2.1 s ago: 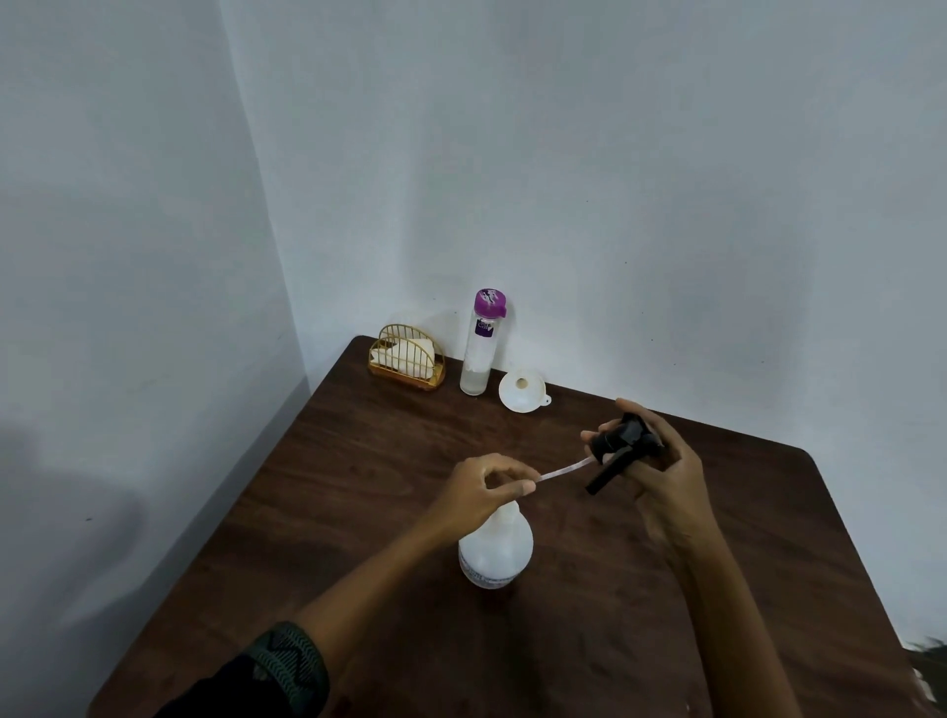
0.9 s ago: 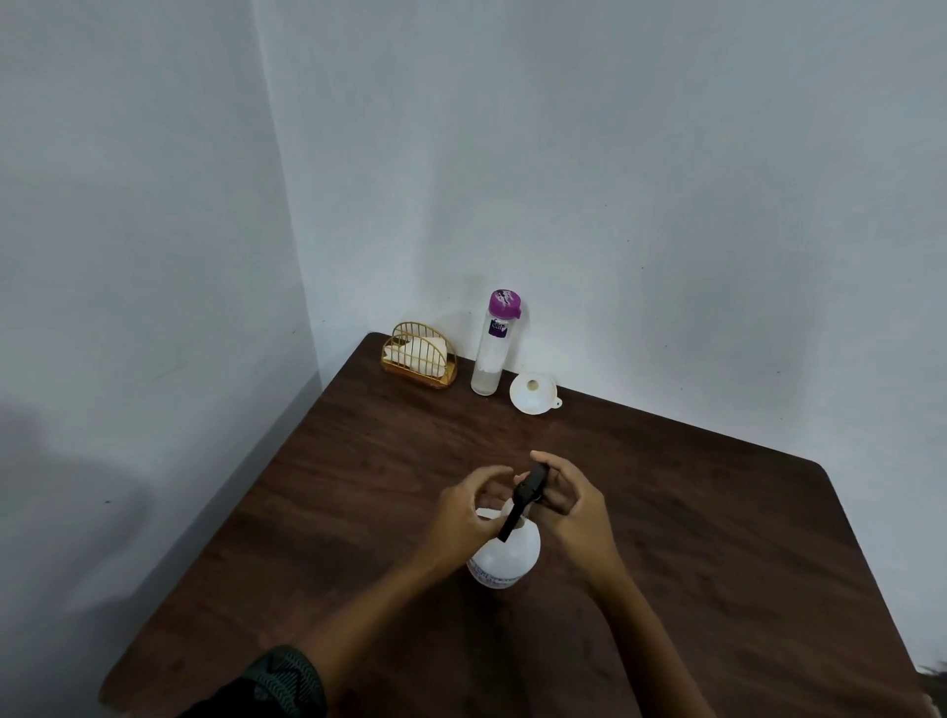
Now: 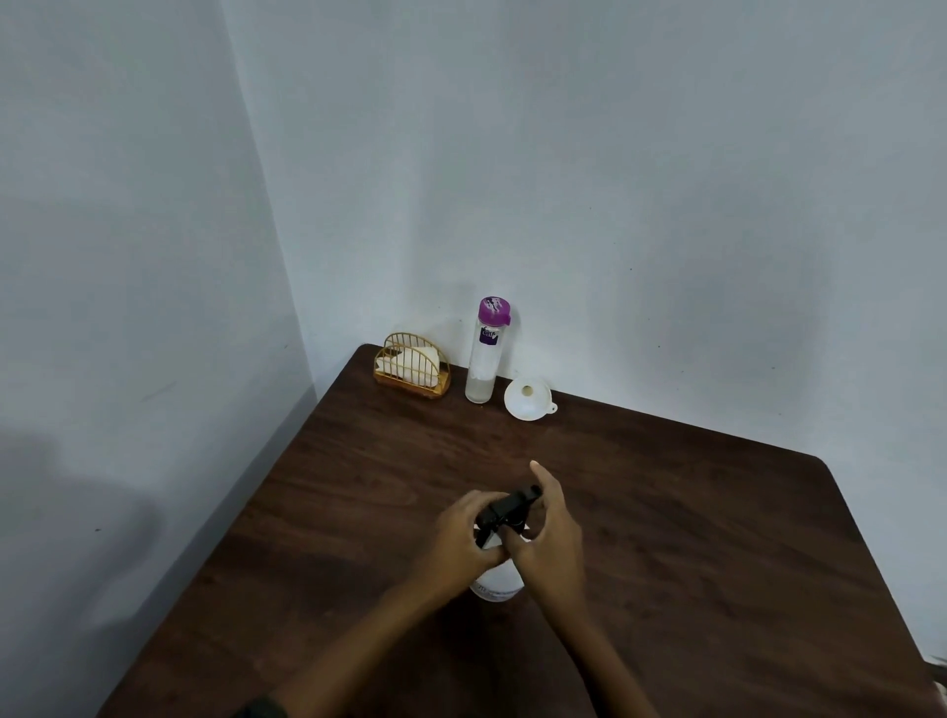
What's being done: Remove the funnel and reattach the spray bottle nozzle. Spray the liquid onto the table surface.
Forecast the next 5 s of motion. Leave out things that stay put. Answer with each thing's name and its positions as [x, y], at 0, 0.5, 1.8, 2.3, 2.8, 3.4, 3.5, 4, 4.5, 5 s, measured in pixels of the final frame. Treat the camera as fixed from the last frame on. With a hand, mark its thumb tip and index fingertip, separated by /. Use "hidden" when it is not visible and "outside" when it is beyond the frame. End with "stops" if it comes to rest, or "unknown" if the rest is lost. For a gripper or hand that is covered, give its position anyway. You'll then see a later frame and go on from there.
black spray nozzle: [507, 509] [509, 509] [508, 514] [507, 511] [508, 509] [508, 505] [507, 506] [506, 506] [507, 505] [549, 470]
white spray bottle: [497, 574] [500, 572] [501, 573] [500, 573] [501, 573] [502, 569] [502, 568] [499, 568] [498, 569] [539, 589]
left hand: [517, 545]/[518, 497] [513, 532]/[515, 504] [511, 539]/[511, 506] [513, 536]/[513, 491] [514, 535]/[512, 502] [512, 531]/[501, 499] [512, 533]/[501, 503] [512, 529]/[499, 501] [513, 535]/[509, 480] [544, 635]/[535, 529]
right hand: [500, 528]/[528, 460] [500, 532]/[528, 463] [504, 535]/[540, 469] [510, 535]/[555, 469] [499, 531]/[552, 455] [509, 535]/[543, 473] [507, 534]/[539, 474] [500, 531]/[534, 484] [502, 530]/[538, 485] [529, 506]/[550, 480]

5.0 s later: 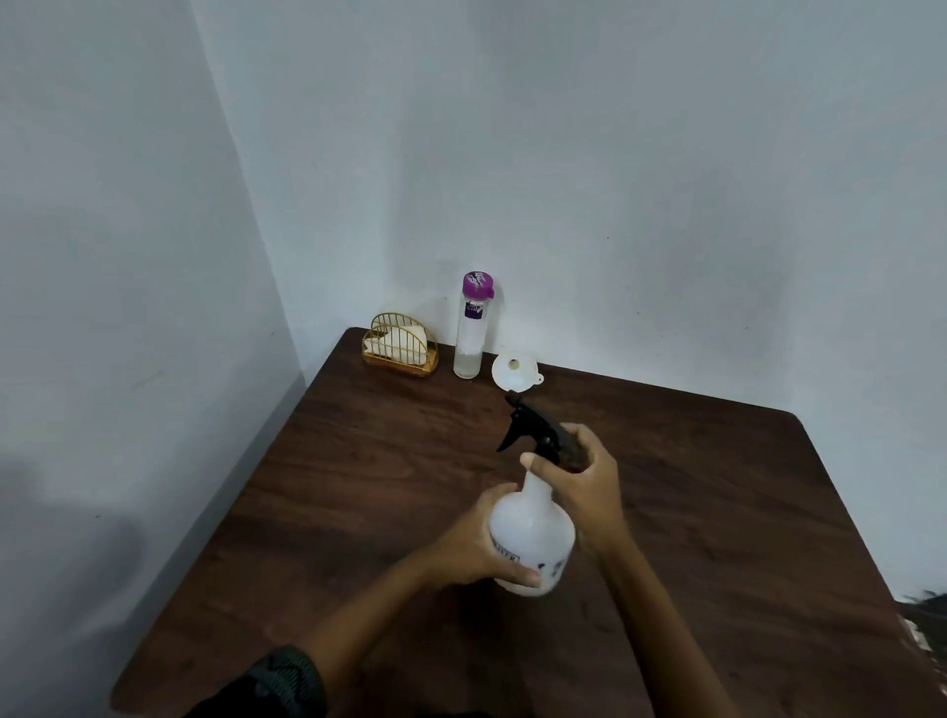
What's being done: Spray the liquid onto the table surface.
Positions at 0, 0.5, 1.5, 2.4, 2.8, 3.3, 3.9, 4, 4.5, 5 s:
black spray nozzle: [536, 428] [586, 519] [665, 516] [574, 534] [599, 537] [627, 537] [678, 410] [680, 380] [628, 323] [624, 323]
white spray bottle: [531, 539] [642, 659] [671, 659] [604, 668] [631, 676] [651, 679] [659, 492] [652, 457] [609, 385] [606, 384]
left hand: [538, 581]/[525, 487] [472, 558]/[469, 526] [427, 589]/[397, 508] [540, 498]/[538, 523] [479, 504]/[483, 493] [427, 536]/[438, 526] [418, 570]/[397, 494] [412, 570]/[398, 493] [398, 581]/[397, 494] [399, 582]/[399, 497]
right hand: [519, 462]/[537, 437] [568, 495]/[561, 523] [648, 496]/[636, 509] [542, 530]/[525, 527] [572, 535]/[565, 542] [607, 529]/[603, 550] [661, 415]/[659, 409] [657, 381]/[658, 377] [612, 339]/[619, 324] [616, 359]/[625, 333]

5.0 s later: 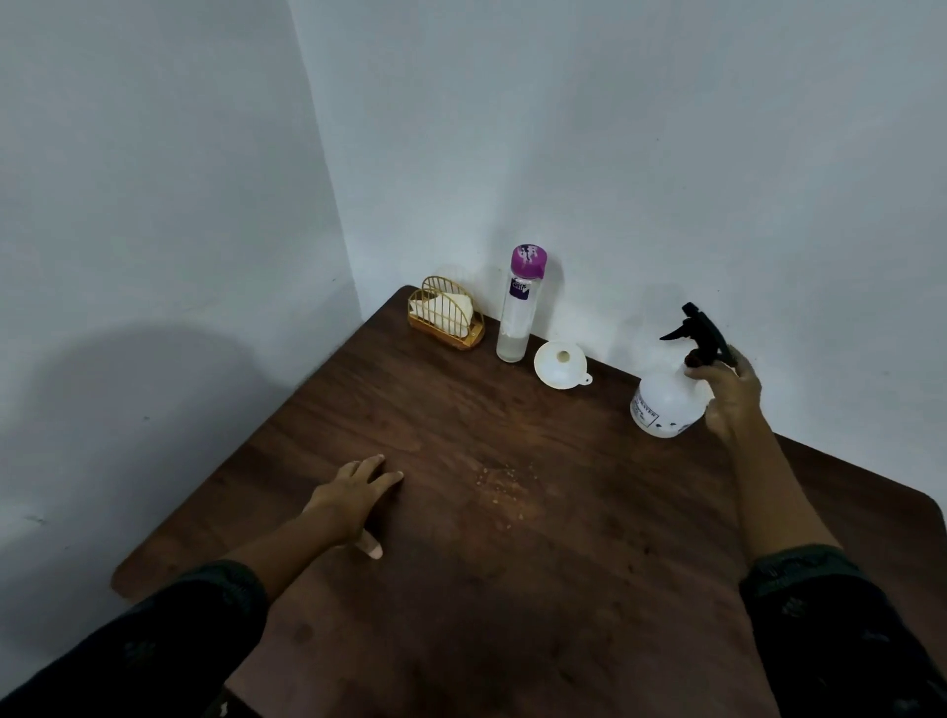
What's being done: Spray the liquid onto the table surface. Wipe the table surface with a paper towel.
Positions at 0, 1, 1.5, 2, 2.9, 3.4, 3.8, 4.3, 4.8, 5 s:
white paper towel: hidden hidden [449, 291] [444, 274] [491, 518] [474, 603] [512, 633] [573, 628] [529, 540] [498, 581]
left hand: [374, 553]/[400, 468] [349, 456]/[391, 391] [351, 450]/[397, 390] [353, 447]/[399, 387] [473, 501]/[477, 496] [472, 567]/[469, 571] [472, 609]/[488, 580] [423, 486]/[413, 431] [416, 490]/[411, 438] [416, 490]/[411, 438]
right hand: [681, 376]/[704, 346] [454, 313]/[450, 300] [461, 293]/[462, 289] [466, 276]/[463, 268] [503, 546]/[504, 527] [474, 579]/[482, 566] [534, 600]/[540, 581] [503, 566]/[560, 584] [450, 533]/[515, 509] [417, 613]/[472, 565]

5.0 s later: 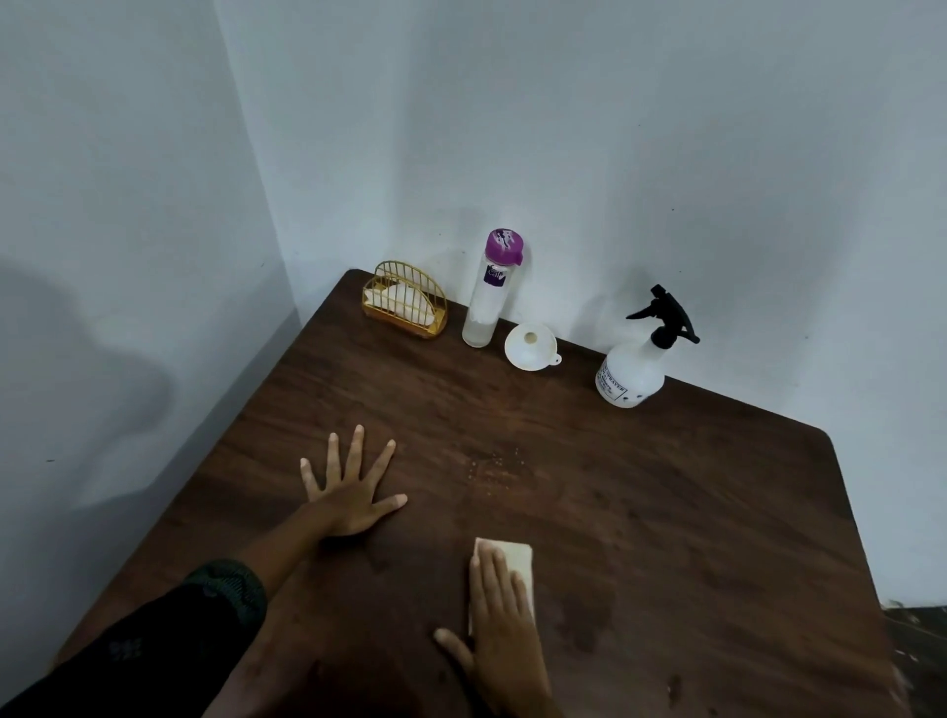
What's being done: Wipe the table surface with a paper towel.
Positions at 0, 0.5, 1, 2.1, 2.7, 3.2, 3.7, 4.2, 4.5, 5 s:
white paper towel: [506, 573] [483, 499] [535, 497] [501, 511] [525, 447] [612, 496] [478, 524] [460, 580] [415, 484] [473, 420]
left hand: [409, 497]/[392, 442] [406, 499]/[391, 444] [406, 498]/[392, 443] [395, 486]/[390, 442] [395, 488]/[392, 443] [397, 487]/[391, 444] [398, 489]/[389, 442] [336, 497]/[315, 441] [319, 487]/[313, 443] [323, 494]/[319, 447]
right hand: [434, 622]/[475, 561] [415, 534]/[455, 474] [472, 518]/[513, 468] [440, 549]/[473, 484] [461, 454]/[505, 423] [558, 515]/[586, 468] [408, 570]/[448, 510] [413, 637]/[425, 573] [356, 533]/[388, 483] [406, 430]/[449, 395]

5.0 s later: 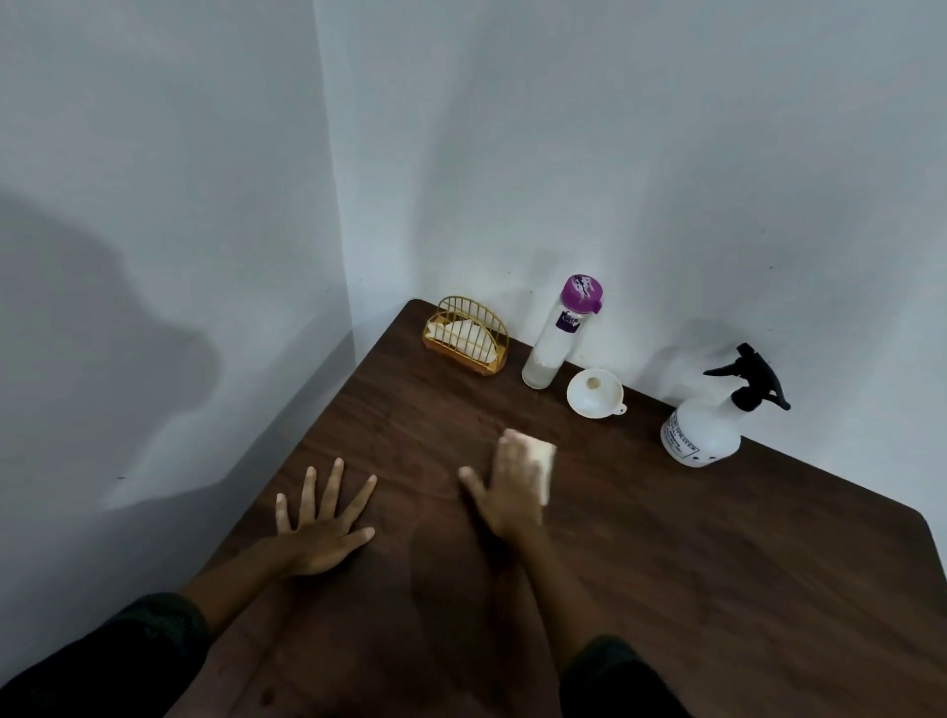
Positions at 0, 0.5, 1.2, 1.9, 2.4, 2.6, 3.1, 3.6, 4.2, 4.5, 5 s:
white paper towel: [530, 463] [731, 594] outside outside outside outside [535, 692] [526, 699] [601, 675] outside [632, 692]
left hand: [374, 531]/[372, 480] [374, 523]/[365, 474] [375, 522]/[368, 475] [374, 522]/[368, 478] [375, 527]/[368, 485] [376, 519]/[370, 484] [448, 562]/[458, 539] outside/[507, 705] [474, 601]/[485, 611] [474, 599]/[489, 607] [624, 663]/[624, 658]
right hand: [460, 469]/[505, 434] [660, 570]/[715, 553] outside/[692, 658] outside outside [703, 691]/[773, 687] outside/[520, 691] [545, 711]/outside [604, 699]/[603, 670] [467, 713]/[450, 715] [650, 694]/[652, 701]

